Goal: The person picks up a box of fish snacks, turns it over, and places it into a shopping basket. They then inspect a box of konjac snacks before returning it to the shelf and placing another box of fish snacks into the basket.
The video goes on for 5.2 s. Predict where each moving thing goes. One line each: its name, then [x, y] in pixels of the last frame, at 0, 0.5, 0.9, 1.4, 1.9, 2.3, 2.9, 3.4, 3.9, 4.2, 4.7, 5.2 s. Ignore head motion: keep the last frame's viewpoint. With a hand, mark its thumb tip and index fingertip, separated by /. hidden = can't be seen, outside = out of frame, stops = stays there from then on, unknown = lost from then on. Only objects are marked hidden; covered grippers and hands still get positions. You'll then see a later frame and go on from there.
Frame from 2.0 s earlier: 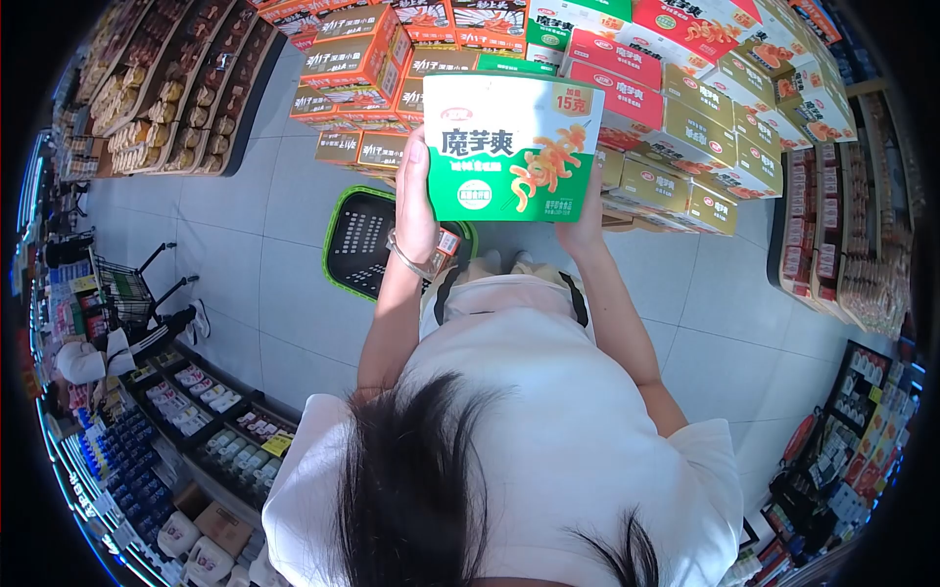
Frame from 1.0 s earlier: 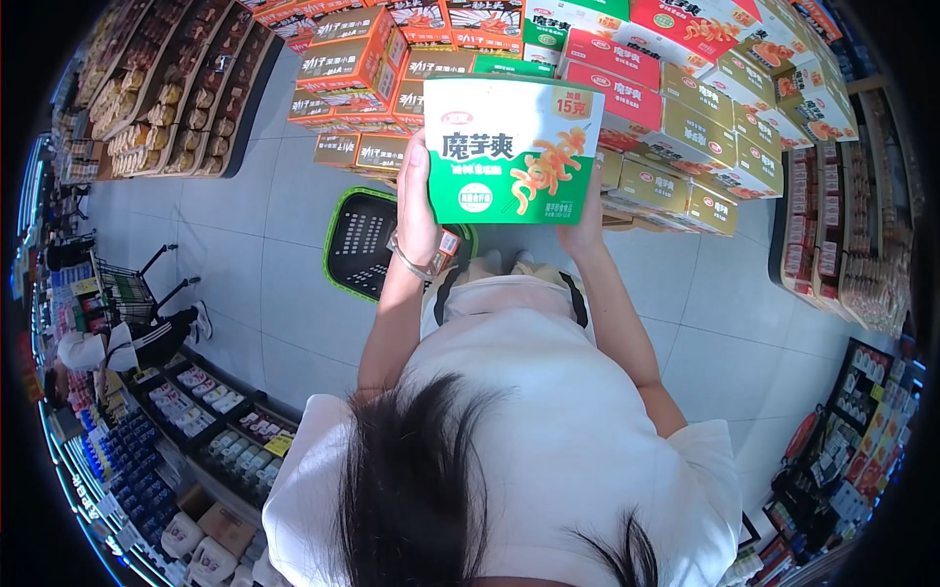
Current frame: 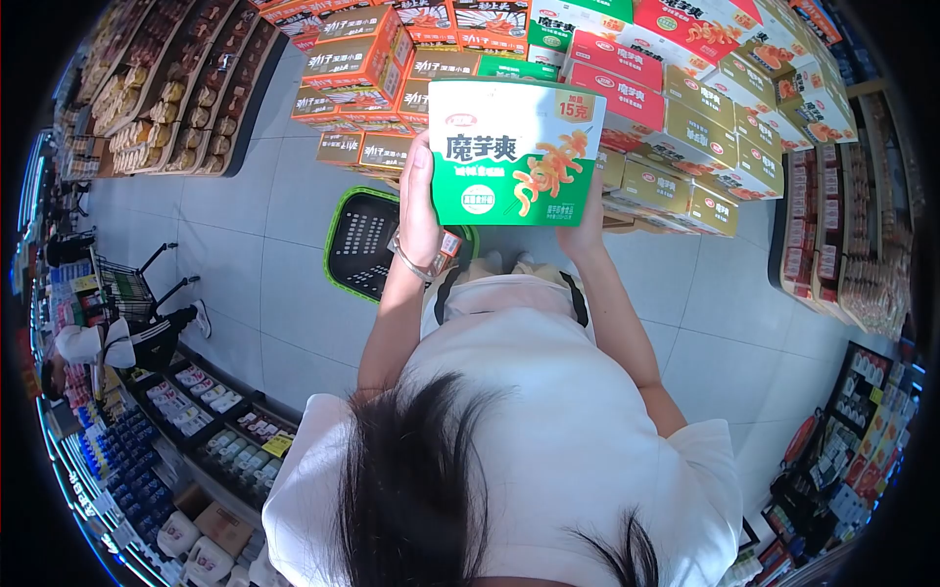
green and white konjac snack box: [515, 154] [514, 156] [514, 157] [513, 157] [514, 158] [507, 159] [488, 186] [479, 189] stops
left hand: [416, 151]/[448, 129] [414, 153]/[447, 131] [418, 156]/[450, 132] [423, 158]/[451, 136] [443, 157]/[458, 134] [444, 156]/[459, 142] [413, 144]/[421, 115] [380, 136]/[421, 126] [390, 144]/[444, 152] [387, 143]/[439, 152] [385, 146]/[434, 154] [388, 149]/[435, 159]
right hand: [590, 161]/[556, 139] [589, 163]/[556, 143] [588, 163]/[553, 145] [590, 163]/[552, 145] [591, 164]/[551, 146] [592, 164]/[559, 141] [560, 172]/[529, 161] [553, 171]/[522, 163] [548, 161]/[523, 175] [543, 160]/[517, 180] [545, 161]/[516, 190] [547, 164]/[518, 194]

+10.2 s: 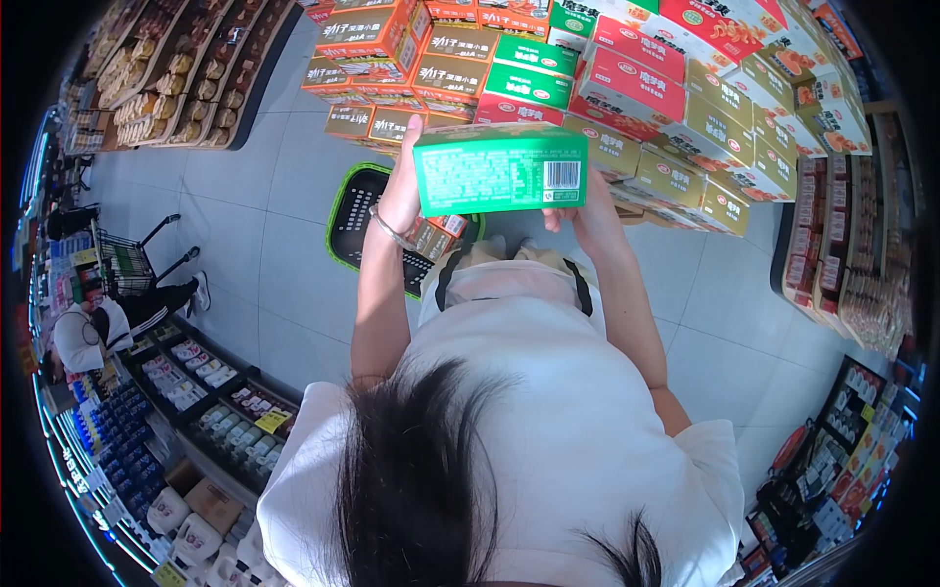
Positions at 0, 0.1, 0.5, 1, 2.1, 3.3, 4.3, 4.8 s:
green and white konjac snack box: [501, 169] [501, 171] [507, 176] [506, 168] [509, 173] [494, 154] [529, 19] [538, 19]
left hand: [411, 118]/[455, 131] [413, 119]/[456, 128] [434, 131]/[442, 90] [420, 131]/[461, 127] [450, 142]/[464, 130] [449, 176]/[445, 108] [495, 25]/outside [510, 25]/outside
right hand: [570, 150]/[545, 169] [572, 151]/[543, 166] [583, 153]/[548, 144] [568, 174]/[574, 118] [570, 174]/[580, 121] [534, 198]/[549, 124] [564, 35]/outside [573, 36]/outside

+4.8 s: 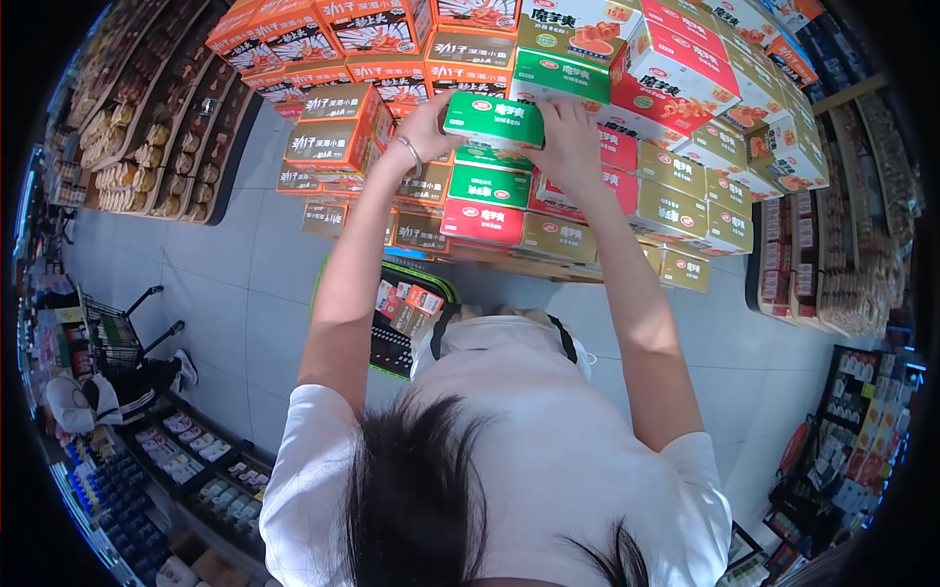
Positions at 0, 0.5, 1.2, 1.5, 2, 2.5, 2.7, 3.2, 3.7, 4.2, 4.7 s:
orange fish snack box: [425, 301] [425, 301] [425, 301] [425, 301] [425, 301] [425, 301] [425, 301] [417, 297] [417, 306] [433, 327] [468, 293]
left hand: [467, 138]/[459, 92] [474, 149]/[458, 121] [482, 161]/[457, 132] [458, 248]/[454, 232] [432, 361]/[425, 355] [413, 329]/[411, 322] [417, 314]/[421, 312] [412, 314]/[421, 309] [402, 331]/[408, 330] [380, 330]/[405, 325] [399, 308]/[418, 283]
right hand: [527, 147]/[542, 105] [528, 144]/[539, 120] [487, 190]/[489, 171] [464, 267]/[465, 251] [448, 348]/[450, 333] [427, 329]/[425, 320] [421, 315]/[415, 302] [417, 313]/[422, 287] [413, 317]/[416, 297] [441, 326]/[440, 311] [498, 321]/[482, 295]

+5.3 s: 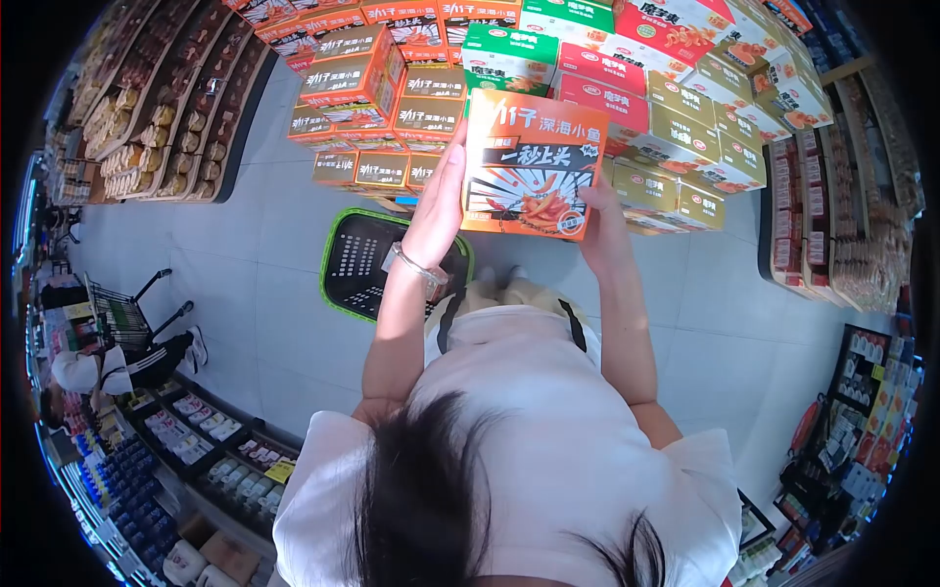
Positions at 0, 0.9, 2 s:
orange fish snack box: [532, 164] [522, 170] [522, 181]
left hand: [454, 150]/[470, 134] [463, 167]/[475, 156] [467, 182]/[471, 164]

